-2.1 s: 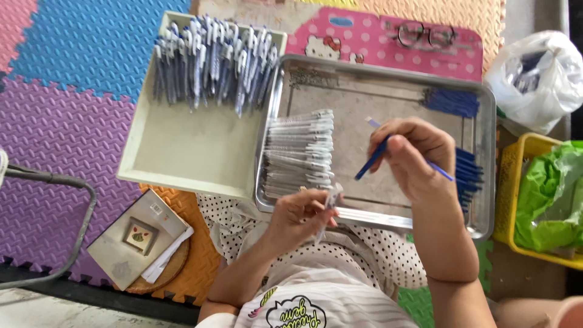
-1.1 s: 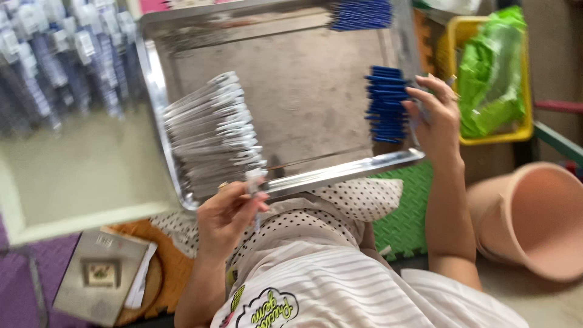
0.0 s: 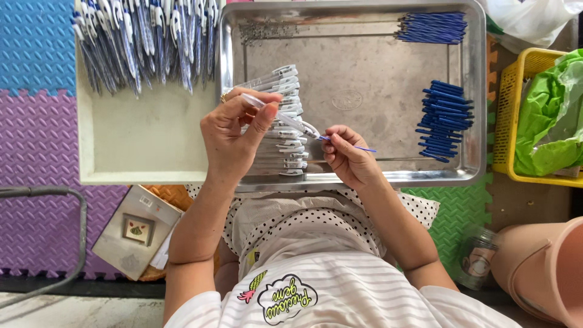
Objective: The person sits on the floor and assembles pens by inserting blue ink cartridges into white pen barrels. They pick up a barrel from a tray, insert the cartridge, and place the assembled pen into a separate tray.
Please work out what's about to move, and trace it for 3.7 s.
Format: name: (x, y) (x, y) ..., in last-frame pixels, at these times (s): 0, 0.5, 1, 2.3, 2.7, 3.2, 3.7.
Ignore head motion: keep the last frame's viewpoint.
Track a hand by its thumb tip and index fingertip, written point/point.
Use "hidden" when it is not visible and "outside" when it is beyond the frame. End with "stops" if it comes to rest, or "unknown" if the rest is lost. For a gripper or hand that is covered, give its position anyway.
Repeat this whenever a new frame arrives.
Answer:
clear pen barrel with white clip: (281, 117) (270, 98) (253, 77) (266, 32) (239, 27) (224, 42) (220, 108)
thin blue ink refill: (349, 145) (344, 135) (347, 125) (422, 94) (456, 30) (388, 64) (296, 110)
left hand: (277, 107)/(277, 102) (258, 79)/(261, 85) (231, 57)/(242, 66) (278, 49)/(284, 49) (262, 19)/(254, 18) (213, 28)/(207, 26) (199, 107)/(193, 96)
right hand: (335, 137)/(328, 131) (334, 129)/(328, 123) (342, 121)/(337, 118) (402, 90)/(403, 88) (444, 11)/(443, 5) (450, 23)/outside (264, 111)/(256, 103)

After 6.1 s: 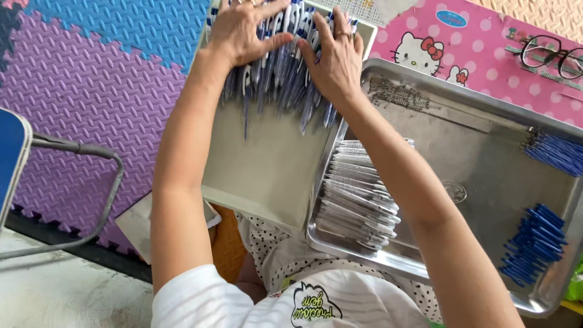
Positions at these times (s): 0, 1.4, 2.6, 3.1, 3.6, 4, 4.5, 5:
thin blue ink refill: hidden hidden hidden hidden (486, 175) (538, 282) outside outside
pile of blue and white pens: (278, 62) (272, 106) (271, 103) (258, 108) (266, 124) stops
clear pen barrel with white clip: hidden hidden hidden hidden hidden (253, 35) (428, 313) (449, 324)
left hand: (291, 37)/outside (269, 89)/(269, 36) (255, 136)/(239, 60) (262, 185)/(268, 140) (249, 52)/(242, 42) (249, 47)/(251, 30) (426, 327)/(434, 286) outside/(453, 294)
right hand: (300, 40)/(315, 12) (311, 60)/(327, 34) (297, 39)/(311, 7) (277, 38)/(285, 10) (441, 158)/(436, 160) (524, 281)/(514, 270) outside outside

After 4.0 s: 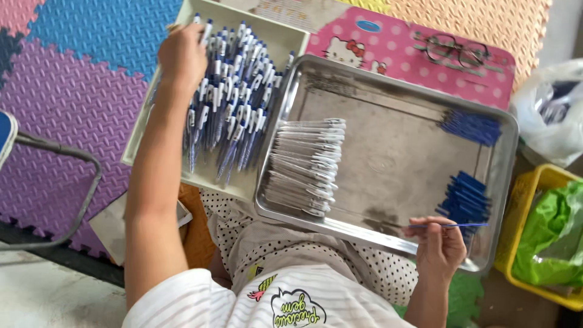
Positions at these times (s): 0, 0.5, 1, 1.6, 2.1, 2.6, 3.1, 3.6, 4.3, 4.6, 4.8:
thin blue ink refill: (446, 226) (448, 290) (401, 280) (390, 287) (387, 293) (372, 293) (399, 238) (428, 217) (482, 239) (499, 232) (483, 240)
clear pen barrel with white clip: (204, 38) (331, 234) (347, 241) (350, 238) (349, 238) (342, 232) (340, 243) (344, 271) (332, 243) (331, 236) (337, 240)
blue pen plunger: hidden (333, 206) (338, 215) (346, 221) (341, 223) (333, 219) (349, 214) (388, 218) (457, 213) (471, 204) hidden
left hand: (201, 48)/(203, 34) (330, 246)/(336, 212) (349, 251)/(354, 220) (352, 247)/(356, 221) (349, 246)/(354, 223) (345, 240)/(347, 220) (346, 252)/(353, 229) (351, 272)/(366, 257) (334, 244)/(343, 217) (332, 237)/(339, 213) (339, 241)/(346, 216)
right hand: (435, 227)/(429, 219) (406, 267)/(417, 271) (356, 251)/(366, 259) (355, 245)/(361, 257) (354, 249)/(358, 258) (350, 252)/(349, 260) (389, 227)/(365, 210) (406, 200)/(392, 201) (460, 222)/(460, 216) (487, 215)/(491, 211) (456, 220)/(457, 211)

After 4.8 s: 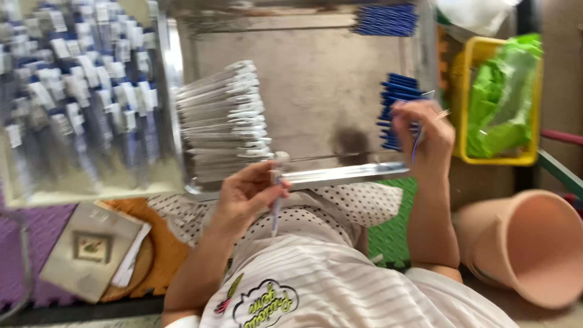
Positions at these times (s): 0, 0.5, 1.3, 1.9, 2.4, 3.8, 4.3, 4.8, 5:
thin blue ink refill: (420, 132) (322, 143) (314, 144) (303, 138) (308, 133) (412, 18) (274, 140) (281, 145) (332, 142)
clear pen barrel with white clip: (278, 191) (267, 151) (223, 125) (223, 108) (165, 90) outside (205, 130) hidden hidden
left hand: (280, 192)/(279, 163) (264, 170)/(260, 145) (207, 115)/(223, 114) (211, 95)/(222, 101) (162, 63)/(187, 85) outside (138, 144)/(120, 124) (106, 150)/(88, 141) (116, 123)/(104, 117)
right hand: (391, 122)/(388, 113) (298, 133)/(291, 131) (306, 135)/(297, 134) (291, 132)/(283, 132) (299, 126)/(291, 125) (405, 11)/outside (244, 132)/(236, 126) (259, 147)/(250, 139) (319, 146)/(306, 136)

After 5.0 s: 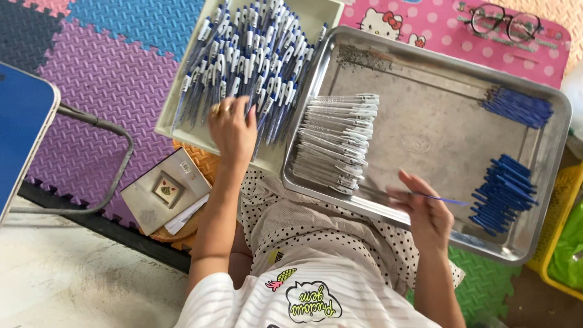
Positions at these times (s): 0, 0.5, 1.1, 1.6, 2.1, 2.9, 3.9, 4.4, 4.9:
thin blue ink refill: (432, 198) (457, 198) (451, 225) (415, 239) (417, 249) (402, 260) (480, 200) (432, 237) (543, 221)
clear pen barrel with white clip: hidden (240, 77) (348, 183) (358, 186) (360, 188) (355, 189) (392, 211) (373, 199) (372, 197)
blue pen plunger: hidden hidden (352, 139) (361, 160) (358, 167) (349, 176) (426, 183) (400, 202) (512, 194)
left hand: (254, 108)/(250, 101) (249, 101)/(244, 74) (350, 213)/(361, 173) (359, 213)/(365, 182) (360, 208)/(365, 182) (358, 200)/(362, 180) (377, 239)/(398, 215) (361, 227)/(376, 201) (364, 219)/(379, 187)
right hand: (417, 195)/(408, 182) (451, 200)/(434, 193) (388, 206)/(406, 211) (365, 198)/(374, 208) (370, 195)/(371, 207) (364, 200)/(364, 206) (443, 169)/(432, 170) (429, 208)/(427, 200) (511, 203)/(524, 192)

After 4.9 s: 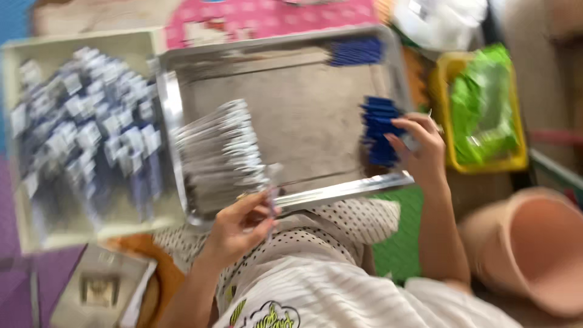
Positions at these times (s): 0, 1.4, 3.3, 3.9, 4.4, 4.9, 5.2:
thin blue ink refill: (414, 138) (306, 155) (277, 159) (272, 168) (299, 169) (371, 155) (353, 160)
clear pen barrel with white clip: (272, 196) (193, 131) (225, 171) hidden hidden hidden hidden
clear pen with white clip and blue plunger: hidden hidden hidden hidden (87, 177) (60, 190) (193, 212)
left hand: (275, 220)/(274, 183) (154, 112)/(173, 114) (192, 171)/(182, 169) (74, 220)/(18, 231) (104, 189)/(90, 179) (78, 202)/(64, 191) (201, 229)/(187, 197)
right hand: (388, 135)/(391, 122) (296, 153)/(290, 148) (257, 174)/(247, 161) (259, 170)/(253, 147) (315, 165)/(291, 141) (372, 154)/(370, 152) (344, 169)/(352, 159)

